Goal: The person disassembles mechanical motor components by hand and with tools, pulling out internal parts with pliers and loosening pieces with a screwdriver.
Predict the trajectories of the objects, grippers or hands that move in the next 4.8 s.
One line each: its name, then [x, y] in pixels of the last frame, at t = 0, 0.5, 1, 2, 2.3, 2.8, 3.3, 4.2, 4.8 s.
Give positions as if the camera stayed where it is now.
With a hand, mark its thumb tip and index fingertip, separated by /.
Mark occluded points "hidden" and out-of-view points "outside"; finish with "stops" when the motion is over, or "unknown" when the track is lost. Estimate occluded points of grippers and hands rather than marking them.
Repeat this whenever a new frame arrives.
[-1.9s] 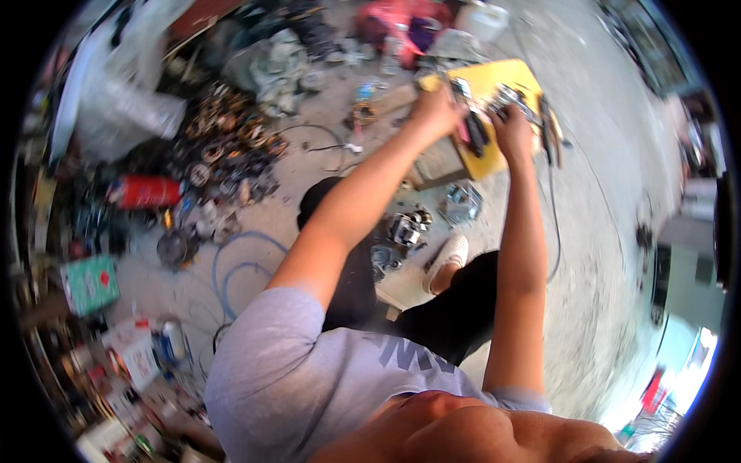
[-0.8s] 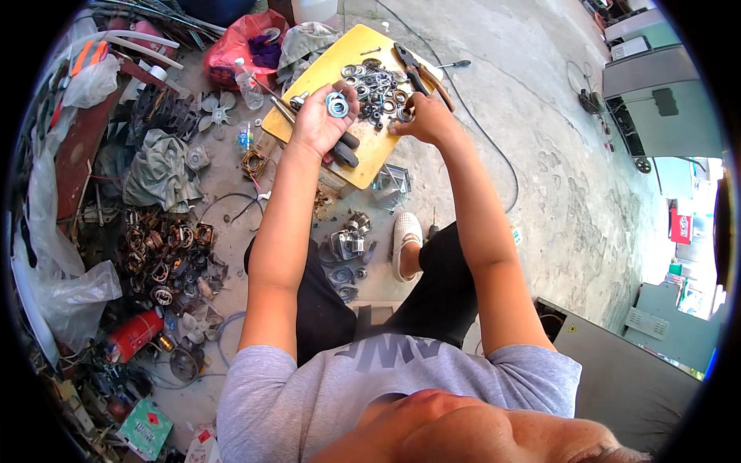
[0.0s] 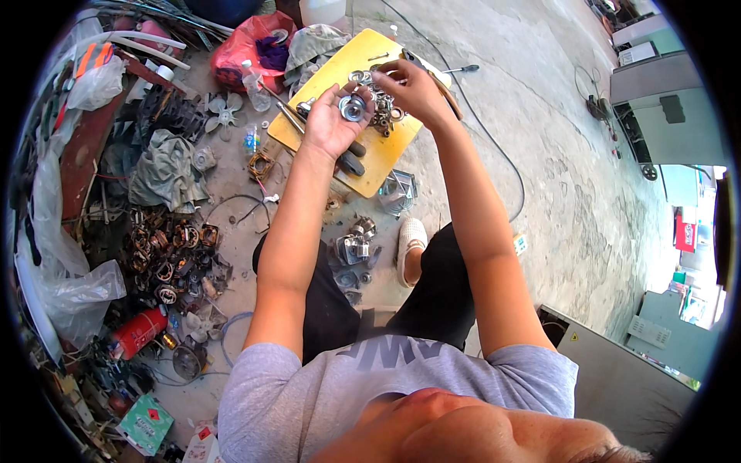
bunch of metal rings and bolts: [352, 108] [314, 105] [314, 109] [324, 105] [350, 104] [349, 103] [348, 109] [337, 115] [288, 122]
left hand: [335, 87]/[353, 84] [300, 88]/[314, 82] [301, 92]/[316, 87] [307, 92]/[323, 84] [335, 89]/[351, 81] [335, 80]/[353, 74] [339, 86]/[357, 80] [322, 94]/[337, 83] [270, 104]/[281, 92]
right hand: [373, 79]/[382, 72] [341, 108]/[356, 76] [344, 111]/[349, 90] [354, 82]/[359, 77] [349, 61]/[351, 65] [335, 100]/[339, 88] [362, 65]/[352, 61] [408, 73]/[408, 68] [435, 88]/[437, 88]

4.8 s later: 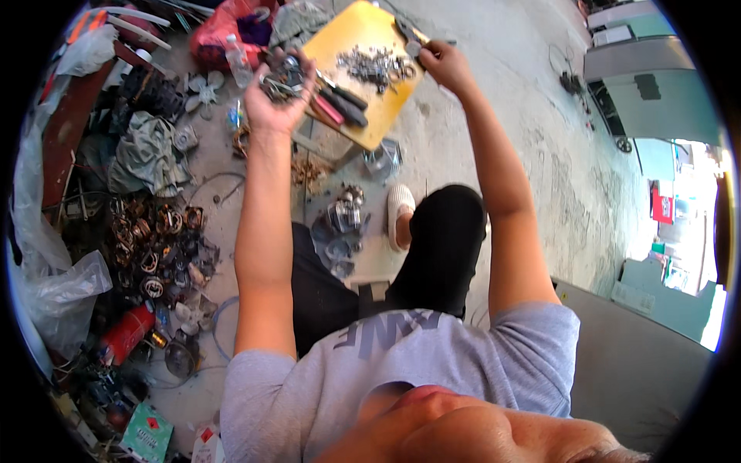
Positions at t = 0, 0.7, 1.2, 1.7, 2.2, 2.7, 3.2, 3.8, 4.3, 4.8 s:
bunch of metal rings and bolts: [282, 82] [293, 81] [291, 81] [292, 84] [302, 84] [319, 80] [344, 82] [353, 81] [346, 82] [319, 76]
left hand: [263, 66]/[277, 52] [275, 66]/[286, 52] [271, 66]/[285, 53] [274, 68]/[286, 53] [284, 68]/[297, 55] [301, 65]/[314, 51] [326, 65]/[342, 53] [335, 56]/[355, 49] [331, 61]/[352, 52] [297, 56]/[313, 46]
right hand: [422, 51]/[423, 51] [411, 62]/[399, 46] [387, 53]/[388, 46] [332, 79]/[344, 50] [339, 70]/[345, 58] [347, 65]/[352, 57] [392, 23]/[382, 26] [340, 78]/[338, 67] [366, 37]/[350, 33] [412, 61]/[411, 57]

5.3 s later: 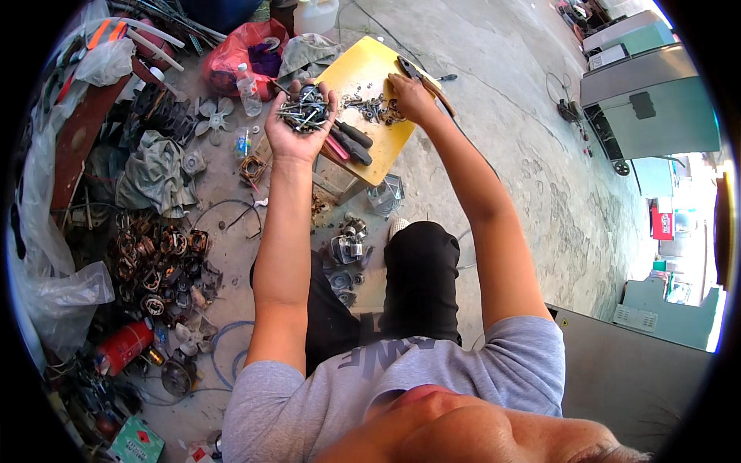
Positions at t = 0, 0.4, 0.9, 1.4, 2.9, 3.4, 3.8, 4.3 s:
bunch of metal rings and bolts: [304, 110] [295, 111] [291, 112] [292, 110] [285, 114] [276, 115] [277, 115] [221, 132]
handful of small screws and nuts: [375, 109] [375, 109] [354, 105] hidden hidden [382, 94] [398, 94] [535, 158]
left hand: [282, 94]/[294, 83] [269, 95]/[282, 83] [265, 95]/[279, 83] [267, 95]/[280, 84] [262, 99]/[274, 84] [250, 100]/[263, 88] [251, 98]/[263, 85] [203, 119]/[215, 105]
right hand: [399, 92]/[389, 77] [356, 115]/[373, 79] [352, 108]/[352, 98] [352, 109]/[353, 96] [353, 115]/[362, 110] [394, 69]/[386, 80] [409, 73]/[399, 70] [541, 122]/[540, 120]

